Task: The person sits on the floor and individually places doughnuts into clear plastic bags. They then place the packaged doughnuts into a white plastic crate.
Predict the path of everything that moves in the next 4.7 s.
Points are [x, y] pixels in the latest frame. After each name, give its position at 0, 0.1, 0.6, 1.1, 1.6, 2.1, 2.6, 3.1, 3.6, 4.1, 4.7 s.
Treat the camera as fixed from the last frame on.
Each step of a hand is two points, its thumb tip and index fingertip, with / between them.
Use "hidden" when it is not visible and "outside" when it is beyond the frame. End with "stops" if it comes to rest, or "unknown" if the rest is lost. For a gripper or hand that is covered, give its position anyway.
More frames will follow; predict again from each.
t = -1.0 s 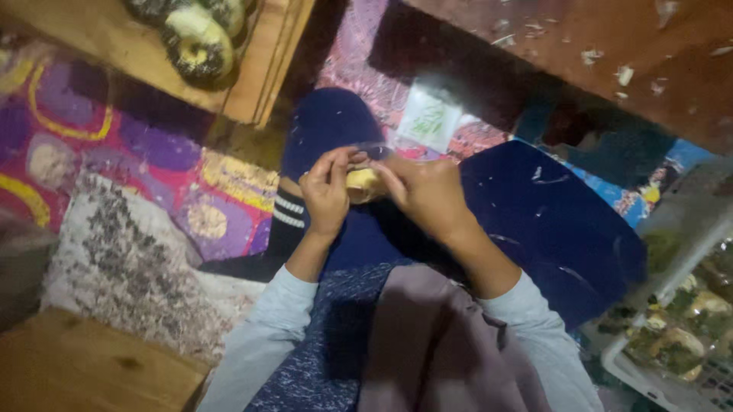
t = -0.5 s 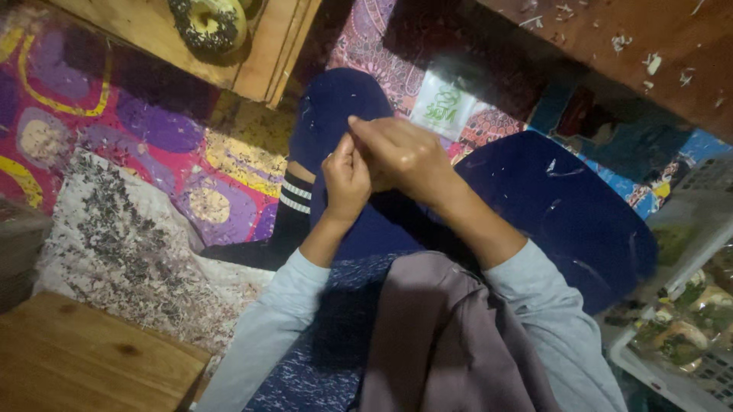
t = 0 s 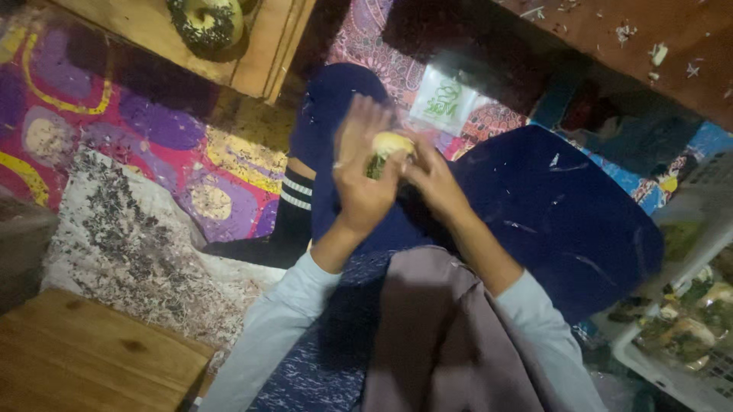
doughnut in clear plastic bag: [389, 154] [385, 171] [371, 122] [418, 146] outside hidden hidden hidden hidden hidden hidden
clear plastic bag with green print: [443, 100] [443, 100] [443, 100] [443, 100] [443, 100] [433, 75] [421, 59] outside outside outside outside
left hand: [375, 142]/[366, 120] [352, 131]/[354, 116] [340, 142]/[344, 151] [402, 168]/[401, 168] [493, 193]/[496, 189] [425, 68]/[428, 62] [429, 49]/[421, 4] [443, 17]/outside outside outside outside
right hand: [404, 172]/[400, 141] [399, 160]/[389, 144] [419, 128]/[419, 143] [468, 160]/[457, 156] [651, 248]/[657, 247] [675, 239]/[701, 224] [441, 56]/[439, 45] [441, 1]/outside outside outside outside

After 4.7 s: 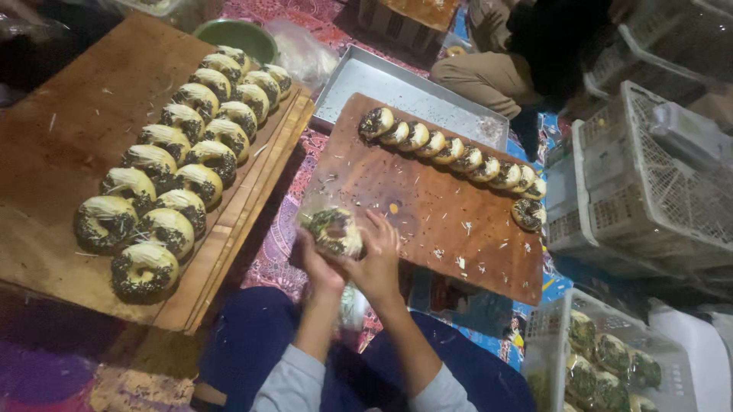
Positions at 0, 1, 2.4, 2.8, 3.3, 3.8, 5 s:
chocolate and cheese topped doughnut: [334, 231] [256, 410] [276, 359] [365, 312] [384, 327] stops
chocolate and cheese topped doughnut: [376, 124] [376, 124] [376, 124] [376, 124] [376, 124] [376, 124] [364, 177]
clear plastic bag with green print: [330, 224] [262, 391] [278, 358] [365, 313] [384, 327] stops
clear plastic bag with green print: [353, 307] [353, 307] [353, 307] [353, 307] [349, 300] [349, 307] [292, 231]
left hand: [306, 231]/[333, 216] [254, 356]/[267, 351] [246, 380]/[252, 389] [341, 312]/[337, 304] [352, 300]/[353, 286] [338, 281]/[338, 273] [273, 230]/[284, 223]
right hand: [330, 256]/[349, 221] [279, 373]/[285, 369] [308, 353]/[314, 362] [377, 308]/[377, 302] [370, 292]/[376, 291] [363, 296]/[360, 281] [370, 190]/[383, 170]

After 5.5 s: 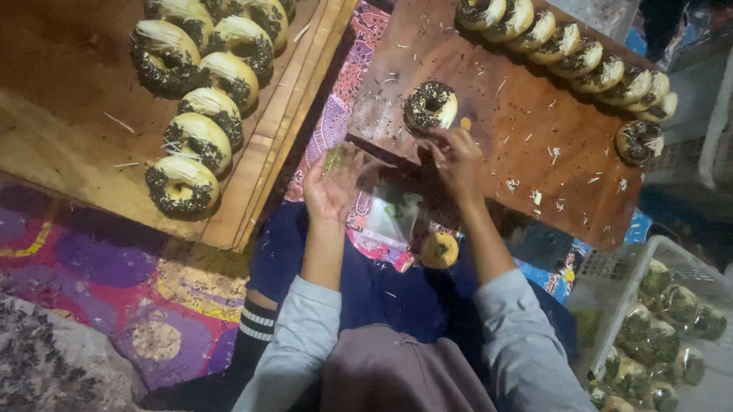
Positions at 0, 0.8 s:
clear plastic bag with green print: [345, 166] [313, 170]
left hand: [322, 156]/[335, 148] [307, 161]/[321, 153]
right hand: [431, 145]/[434, 133] [417, 136]/[458, 101]

